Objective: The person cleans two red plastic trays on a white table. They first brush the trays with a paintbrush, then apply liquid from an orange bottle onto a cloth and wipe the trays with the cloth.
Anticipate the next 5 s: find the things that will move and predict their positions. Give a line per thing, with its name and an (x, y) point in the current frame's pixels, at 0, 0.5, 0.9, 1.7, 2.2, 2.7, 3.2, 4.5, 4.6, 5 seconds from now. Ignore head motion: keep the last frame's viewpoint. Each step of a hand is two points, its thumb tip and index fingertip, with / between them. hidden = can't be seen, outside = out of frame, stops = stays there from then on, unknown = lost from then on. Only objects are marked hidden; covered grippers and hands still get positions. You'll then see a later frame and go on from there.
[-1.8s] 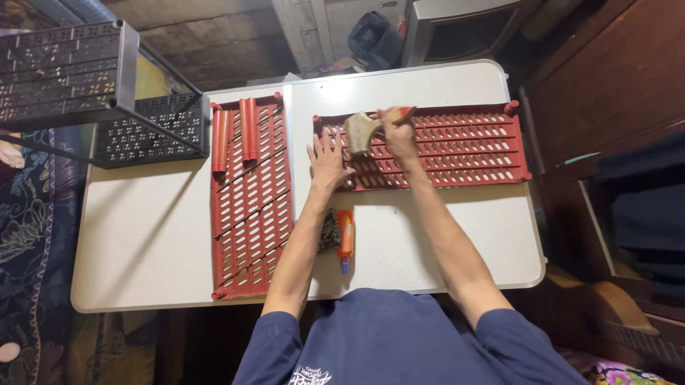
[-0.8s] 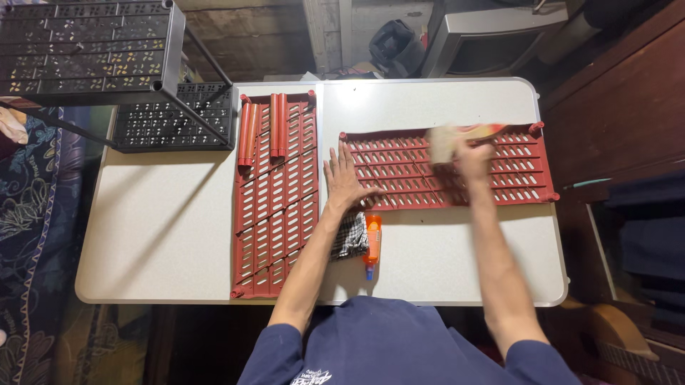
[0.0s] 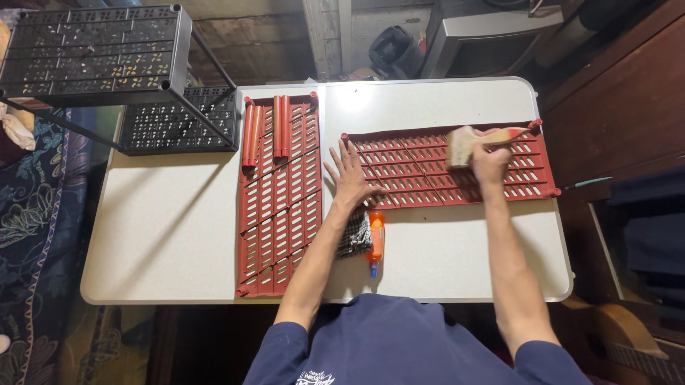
wooden paintbrush: (477, 142) (379, 144) (436, 137) (427, 135) (414, 137) (398, 137) (524, 126) (541, 124) (549, 120) (568, 114)
left hand: (387, 193)/(349, 145) (383, 187)/(351, 134) (387, 193)/(348, 134) (386, 194)/(349, 137) (386, 194)/(349, 136) (382, 186)/(368, 136) (386, 193)/(368, 140) (473, 193)/(468, 137) (472, 194)/(466, 139) (478, 182)/(462, 138)
right hand: (471, 141)/(475, 136) (375, 144)/(381, 137) (434, 133)/(441, 127) (423, 134)/(433, 126) (415, 136)/(424, 130) (400, 139)/(408, 131) (517, 124)/(528, 119) (533, 129)/(541, 128) (537, 124)/(545, 126) (573, 114)/(587, 115)

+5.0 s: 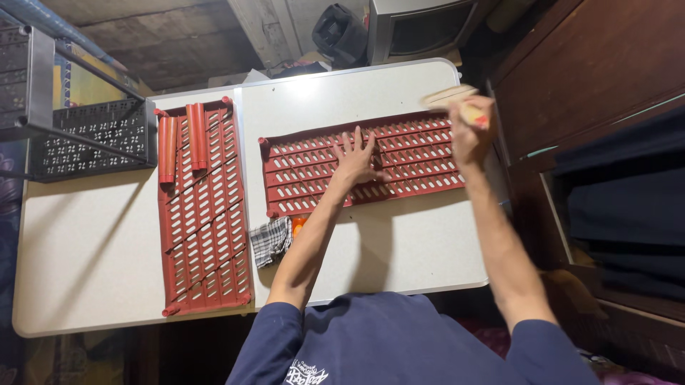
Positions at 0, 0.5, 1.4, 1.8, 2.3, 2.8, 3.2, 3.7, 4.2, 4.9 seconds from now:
wooden paintbrush: (458, 103) (340, 129) (213, 184) (207, 194) (214, 199) stops
checkered cloth: (271, 241) (271, 241) (261, 238) (265, 238) (279, 201) (317, 177) (333, 181) (314, 168) (286, 170) (307, 172)
orange bottle with blue cap: (298, 225) (298, 225) (298, 225) (298, 225) (298, 225) (298, 225) (298, 225) (298, 225) (307, 249) (347, 188)
left hand: (389, 178)/(372, 133) (337, 142)/(346, 145) (203, 198)/(206, 197) (212, 209)/(184, 197) (258, 207)/(258, 187) (306, 183)/(310, 177) (312, 190)/(317, 171) (315, 164)/(311, 154) (281, 154)/(281, 157) (295, 161)/(296, 156)
right hand: (453, 105)/(466, 105) (354, 179)/(346, 154) (268, 228)/(274, 212) (272, 225)/(282, 211) (288, 195)/(293, 183) (334, 180)/(330, 172) (358, 179)/(354, 163) (334, 189)/(328, 178) (312, 257)/(300, 250) (319, 193)/(330, 165)

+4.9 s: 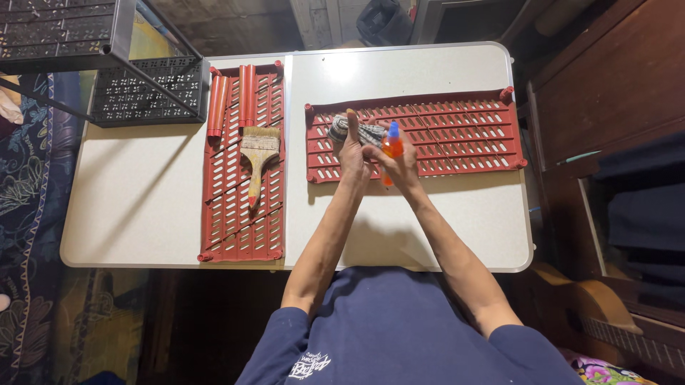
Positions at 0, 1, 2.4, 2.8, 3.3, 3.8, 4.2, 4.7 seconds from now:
checkered cloth: (356, 132) (361, 127) (319, 124) (316, 122) (323, 124) (322, 124) (324, 121) (324, 118)
orange bottle with blue cap: (392, 153) (393, 150) (369, 149) (373, 155) (364, 156) (358, 153) (358, 154) (364, 156)
left hand: (349, 116)/(348, 115) (345, 111)/(342, 98) (290, 99)/(308, 105) (287, 94)/(306, 97) (306, 95)/(323, 102) (312, 94)/(326, 101) (309, 87)/(323, 96) (298, 83)/(314, 94)
right hand: (371, 147)/(384, 123) (383, 129)/(383, 126) (351, 126)/(355, 124) (377, 117)/(358, 148) (359, 118)/(347, 147) (349, 110)/(343, 148) (348, 112)/(345, 147) (358, 119)/(353, 153)

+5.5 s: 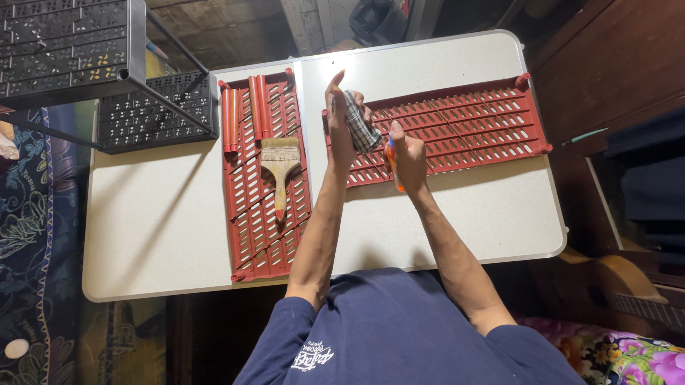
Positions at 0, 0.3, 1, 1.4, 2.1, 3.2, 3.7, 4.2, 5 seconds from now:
checkered cloth: (361, 123) (361, 120) (363, 126) (364, 128) (363, 119) (365, 126) (367, 131) (370, 134) (362, 130)
orange bottle with blue cap: (393, 163) (390, 163) (388, 135) (389, 146) (401, 162) (403, 156) (399, 148) (395, 152) (395, 164)
left hand: (334, 92)/(344, 71) (328, 90)/(355, 74) (335, 94)/(362, 80) (352, 96)/(359, 80) (345, 89)/(344, 76) (349, 93)/(358, 84) (354, 99)/(369, 96) (356, 97)/(376, 99) (340, 95)/(355, 96)
right hand: (396, 126)/(390, 161) (391, 127)/(392, 161) (389, 101)/(387, 136) (389, 113)/(389, 148) (399, 123)/(394, 158) (402, 115)/(394, 150) (400, 104)/(391, 142) (393, 110)/(386, 145) (393, 123)/(388, 158)

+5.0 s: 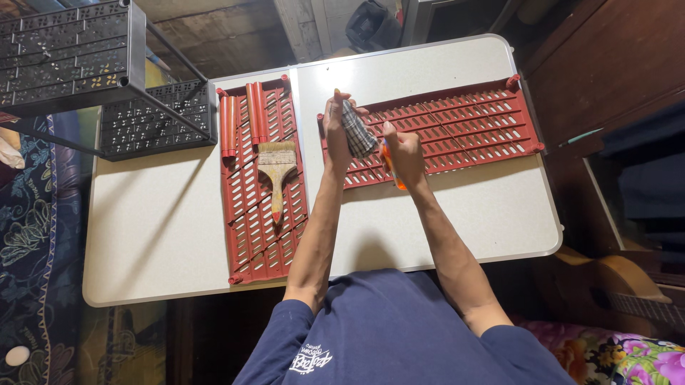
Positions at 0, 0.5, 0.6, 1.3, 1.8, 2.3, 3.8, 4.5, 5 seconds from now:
checkered cloth: (358, 130) (359, 134) (359, 134) (358, 133) (357, 131) (326, 136) (396, 138) (438, 127) (439, 131)
orange bottle with blue cap: (390, 163) (387, 163) (387, 163) (388, 163) (389, 160) (358, 123) (363, 90) stops
left hand: (335, 97)/(350, 98) (337, 99)/(352, 101) (337, 99)/(352, 100) (335, 99)/(350, 100) (333, 100)/(346, 98) (298, 108)/(311, 104) (395, 120)/(391, 100) (414, 153)/(393, 119) (412, 155)/(393, 120)
right hand: (386, 122)/(383, 157) (383, 123)/(379, 158) (383, 124)/(379, 158) (385, 125)/(381, 159) (395, 127)/(380, 156) (343, 127)/(353, 103) (406, 127)/(404, 124) (431, 136)/(428, 127) (433, 137)/(434, 129)

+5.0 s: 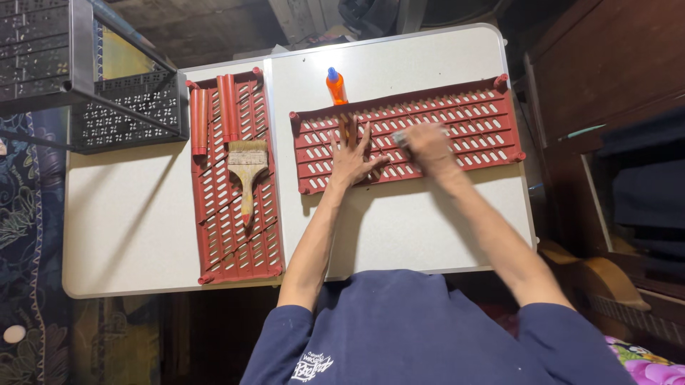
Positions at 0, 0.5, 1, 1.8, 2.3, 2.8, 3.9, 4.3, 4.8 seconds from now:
checkered cloth: (412, 138) (402, 145) (437, 122) (437, 134) (445, 136) (390, 147) (386, 151) (385, 151) (379, 130)
red slotted plastic tray: (406, 136) (405, 136) (405, 138) (407, 139) (405, 139) (401, 141) (393, 147) stops
left hand: (386, 161)/(367, 123) (385, 161)/(367, 122) (388, 162)/(368, 125) (389, 161)/(369, 124) (388, 162)/(369, 124) (382, 165)/(364, 128) (375, 170)/(360, 133) (375, 170)/(358, 133) (372, 175)/(358, 139)
right hand: (406, 144)/(407, 136) (398, 150)/(391, 141) (449, 135)/(450, 107) (437, 142)/(433, 130) (439, 137)/(436, 130) (388, 152)/(383, 138) (391, 163)/(380, 146) (396, 157)/(381, 142) (383, 142)/(373, 129)

